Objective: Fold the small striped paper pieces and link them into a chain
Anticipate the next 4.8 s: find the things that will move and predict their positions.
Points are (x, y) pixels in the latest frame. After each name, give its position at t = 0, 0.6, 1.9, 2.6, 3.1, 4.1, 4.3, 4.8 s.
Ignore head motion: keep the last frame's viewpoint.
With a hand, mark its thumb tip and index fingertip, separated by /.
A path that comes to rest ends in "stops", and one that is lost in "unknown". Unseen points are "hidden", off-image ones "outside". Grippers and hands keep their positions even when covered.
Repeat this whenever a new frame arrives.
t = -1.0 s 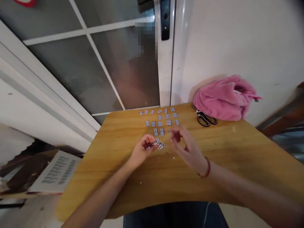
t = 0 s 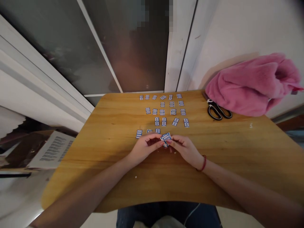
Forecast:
bunch of small blue-and-white striped paper pieces: (165, 139) (165, 141) (165, 141) (166, 141) (164, 141) (165, 140) (166, 140) (165, 145)
left hand: (164, 143)/(166, 140) (163, 142)/(162, 144) (163, 142)/(160, 142) (164, 144)/(163, 141) (162, 143)/(159, 143) (161, 143)/(159, 142) (163, 146)/(159, 145) (162, 147)/(164, 145)
right hand: (167, 140)/(167, 147) (164, 145)/(169, 146) (167, 142)/(167, 145) (168, 142)/(165, 144) (166, 144)/(166, 143) (168, 142)/(171, 143) (168, 142)/(169, 144) (170, 146)/(167, 146)

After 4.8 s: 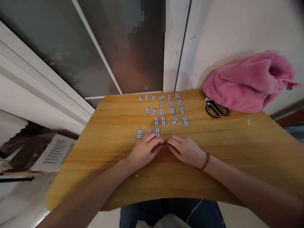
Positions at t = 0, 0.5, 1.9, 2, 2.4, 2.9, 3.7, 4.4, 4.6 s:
right hand: (169, 144)/(167, 144) (173, 133)/(172, 131) (167, 146)/(165, 145) stops

